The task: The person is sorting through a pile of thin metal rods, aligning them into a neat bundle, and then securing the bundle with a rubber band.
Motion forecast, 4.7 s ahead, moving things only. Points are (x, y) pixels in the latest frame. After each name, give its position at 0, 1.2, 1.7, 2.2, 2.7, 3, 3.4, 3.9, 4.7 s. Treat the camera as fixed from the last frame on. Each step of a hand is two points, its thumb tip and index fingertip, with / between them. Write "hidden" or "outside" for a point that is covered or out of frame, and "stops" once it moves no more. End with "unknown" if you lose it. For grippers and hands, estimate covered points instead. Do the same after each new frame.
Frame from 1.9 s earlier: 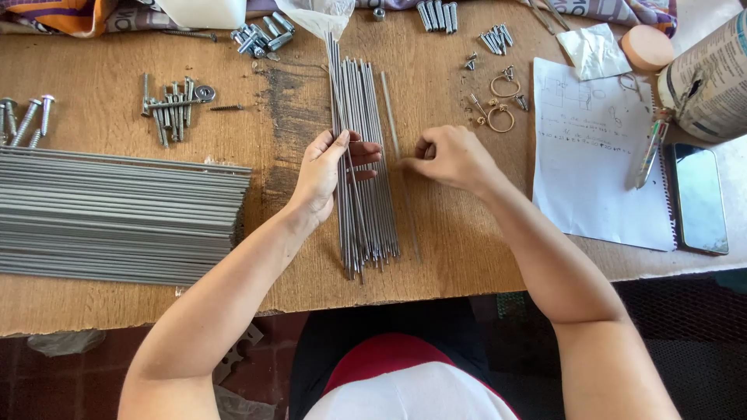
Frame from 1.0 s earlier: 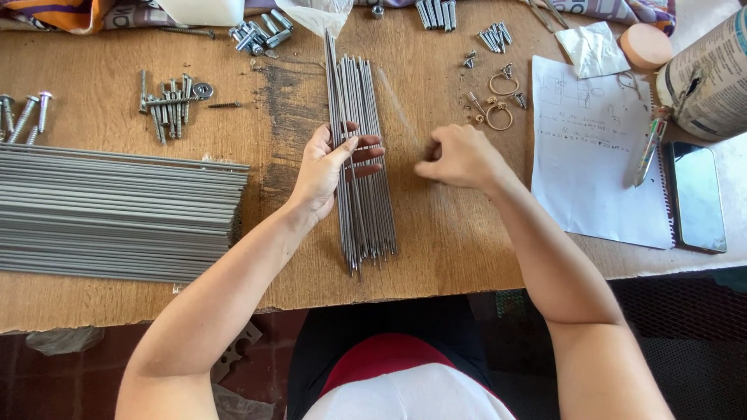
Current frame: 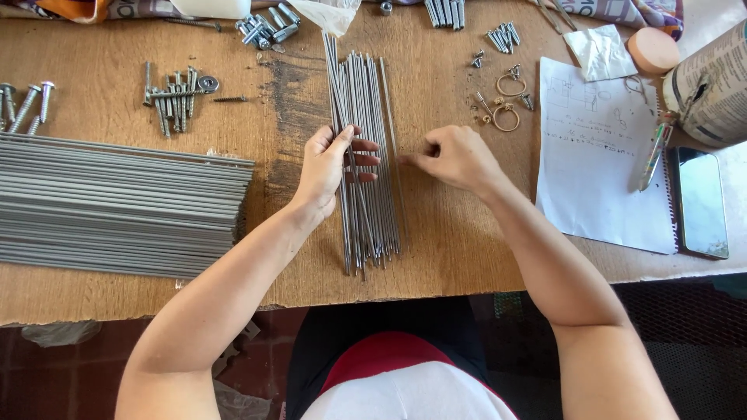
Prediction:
thin metal rod: (394, 154) (358, 167) hidden hidden hidden hidden hidden hidden hidden
thin metal rod: hidden hidden (389, 157) (422, 158) (379, 162) (352, 149) (345, 147) hidden hidden
thin metal rod: hidden hidden hidden hidden hidden hidden (393, 151) (422, 149) (407, 144)
left hand: (348, 128)/(357, 131) (365, 133)/(362, 133) (356, 132)/(359, 130) (361, 133)/(361, 131) (362, 130)/(358, 130) (350, 132)/(352, 129) (344, 127)/(354, 128) (352, 132)/(359, 131) (363, 136)/(366, 131)
right hand: (405, 159)/(426, 168) (360, 181)/(364, 181) (400, 162)/(410, 166) (418, 168)/(434, 170) (387, 163)/(386, 166) (387, 158)/(382, 159) (404, 158)/(415, 127) (403, 151)/(432, 159) (414, 158)/(412, 144)

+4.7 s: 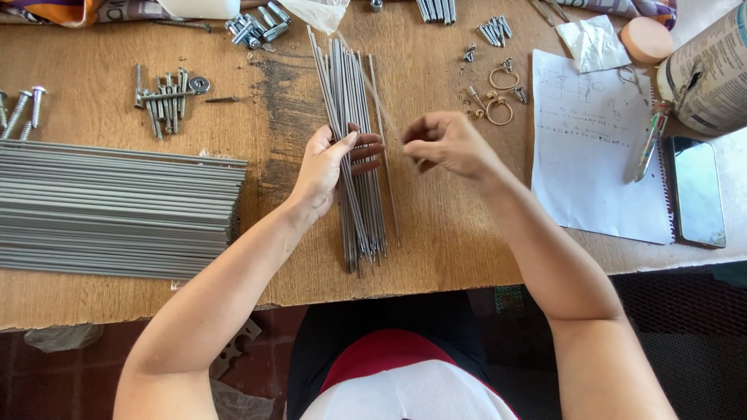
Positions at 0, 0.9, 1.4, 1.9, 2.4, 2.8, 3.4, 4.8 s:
thin metal rod: (384, 149) (407, 143) (404, 156) hidden hidden hidden hidden hidden
thin metal rod: hidden hidden hidden hidden (387, 143) (410, 137) (438, 148) hidden
left hand: (355, 133)/(358, 128) (352, 133)/(354, 130) (359, 133)/(359, 130) (348, 135)/(349, 132) (347, 136)/(345, 133) (348, 137)/(346, 133) (350, 136)/(348, 132) (346, 124)/(342, 135)
right hand: (406, 154)/(404, 141) (403, 152)/(425, 152) (399, 161)/(407, 165) (379, 155)/(382, 161) (396, 156)/(418, 162) (405, 145)/(420, 152) (439, 158)/(454, 155) (400, 156)/(413, 158)

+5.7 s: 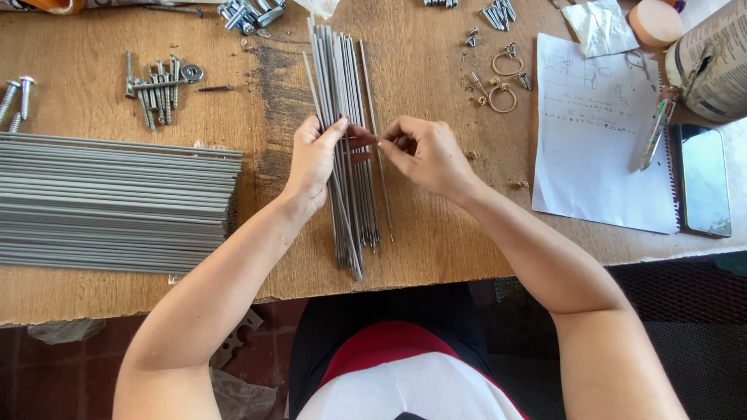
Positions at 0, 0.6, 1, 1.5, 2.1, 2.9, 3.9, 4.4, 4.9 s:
thin metal rod: (376, 140) (403, 136) (418, 137) hidden hidden hidden hidden hidden hidden
thin metal rod: hidden hidden hidden hidden hidden hidden (385, 149) (412, 146) (369, 170)
right hand: (385, 149)/(383, 149) (400, 148)/(414, 146) (418, 150)/(423, 148) (375, 152)/(374, 147) (395, 158)/(409, 159) (393, 148)/(394, 152) (389, 146)/(406, 157) (406, 147)/(424, 154) (368, 172)/(374, 178)

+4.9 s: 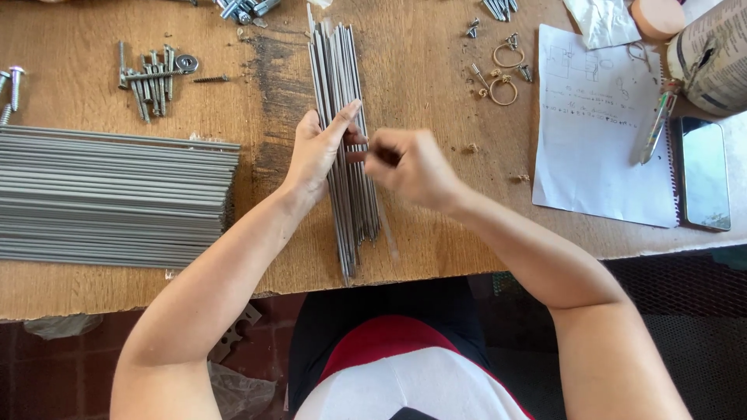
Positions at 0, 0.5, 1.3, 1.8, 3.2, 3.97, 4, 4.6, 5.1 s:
thin metal rod: (369, 163) (332, 153) (333, 153) hidden hidden hidden hidden hidden hidden
thin metal rod: hidden hidden (402, 123) (355, 177) hidden hidden hidden hidden hidden
thin metal rod: hidden hidden hidden hidden hidden hidden hidden (381, 128) (401, 133)
left hand: (351, 106)/(340, 121) (332, 108)/(339, 115) (338, 108)/(341, 117) (349, 110)/(341, 121) (334, 110)/(337, 116) stops
right hand: (368, 166)/(374, 172) (364, 152)/(392, 135) (397, 139)/(415, 150) (356, 175)/(369, 190) (396, 147)/(412, 160) (363, 161)/(373, 171) (364, 154)/(378, 166) (390, 155)/(398, 156) (394, 148)/(414, 156)

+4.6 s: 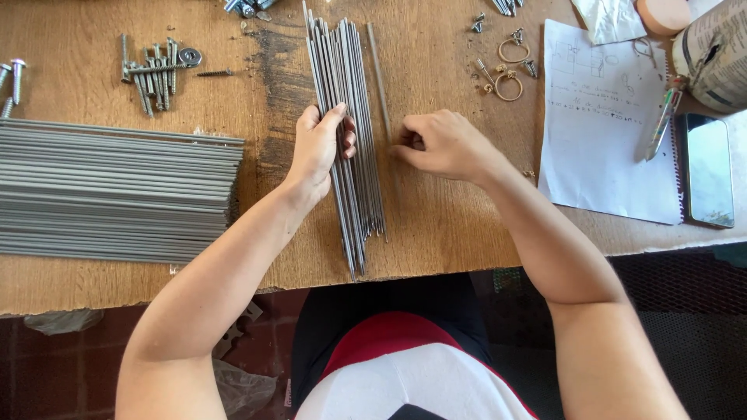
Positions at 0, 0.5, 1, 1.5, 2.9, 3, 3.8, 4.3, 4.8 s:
thin metal rod: (386, 124) (406, 129) (345, 153) hidden hidden hidden hidden hidden hidden
thin metal rod: hidden hidden hidden (381, 137) (341, 155) (337, 155) hidden hidden hidden
thin metal rod: hidden hidden hidden hidden hidden hidden (411, 131) (358, 164) (328, 137)
left hand: (341, 106)/(338, 113) (340, 106)/(338, 112) (348, 103)/(345, 110) (332, 97)/(344, 110) (342, 105)/(345, 112) (336, 100)/(343, 111) (339, 98)/(346, 111) (356, 104)/(346, 115) (327, 85)/(347, 104)
right hand: (395, 151)/(402, 152) (399, 144)/(418, 151) (361, 172)/(363, 178) (394, 140)/(402, 142) (375, 144)/(375, 148) (371, 147)/(395, 143) (407, 147)/(422, 153) (362, 173)/(367, 182) (382, 145)/(398, 149)

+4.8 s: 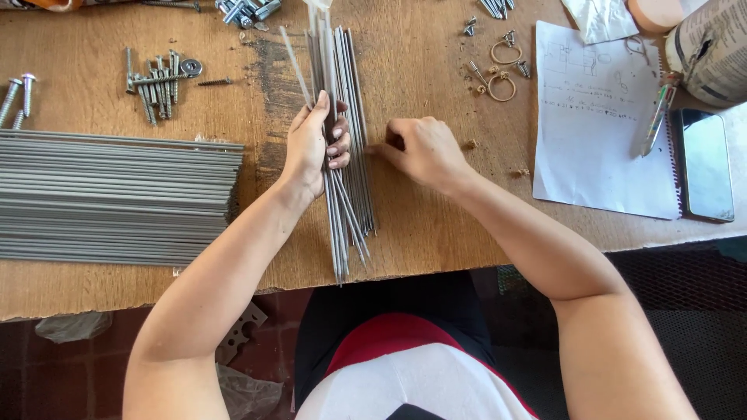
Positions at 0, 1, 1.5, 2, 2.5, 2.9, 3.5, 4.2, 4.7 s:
thin metal rod: hidden (416, 122) (413, 138) (342, 156) hidden hidden hidden hidden hidden
thin metal rod: hidden hidden hidden hidden hidden (365, 129) (390, 124) (346, 143) (345, 141)
left hand: (322, 89)/(342, 108) (339, 100)/(343, 109) (350, 98)/(340, 112) (346, 100)/(340, 115) (322, 90)/(344, 112) (323, 90)/(344, 111) (324, 92)/(343, 112) (343, 99)/(347, 115) (330, 90)/(346, 118)
right hand: (377, 146)/(393, 150) (412, 140)/(426, 140) (399, 132)/(400, 132) (349, 176)/(345, 170) (378, 148)/(389, 148) (377, 161)/(396, 159) (395, 142)/(410, 149) (354, 165)/(359, 176) (367, 158)/(378, 154)

